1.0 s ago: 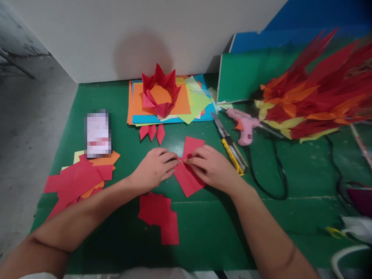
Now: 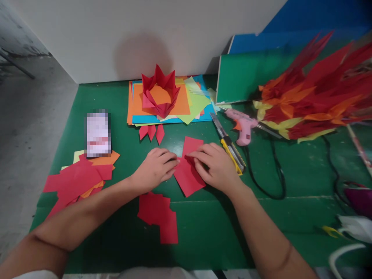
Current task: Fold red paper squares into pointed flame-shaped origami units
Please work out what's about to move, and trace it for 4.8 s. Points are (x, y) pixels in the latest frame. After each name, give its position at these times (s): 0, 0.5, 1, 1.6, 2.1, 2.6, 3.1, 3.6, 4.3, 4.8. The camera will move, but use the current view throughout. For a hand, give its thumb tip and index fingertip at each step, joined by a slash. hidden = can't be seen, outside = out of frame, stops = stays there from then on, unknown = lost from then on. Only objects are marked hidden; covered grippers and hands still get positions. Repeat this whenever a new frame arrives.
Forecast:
right hand: (194, 159)/(187, 159) (184, 161)/(187, 162) (186, 162)/(182, 163) (185, 166)/(184, 170) (185, 167)/(183, 170) stops

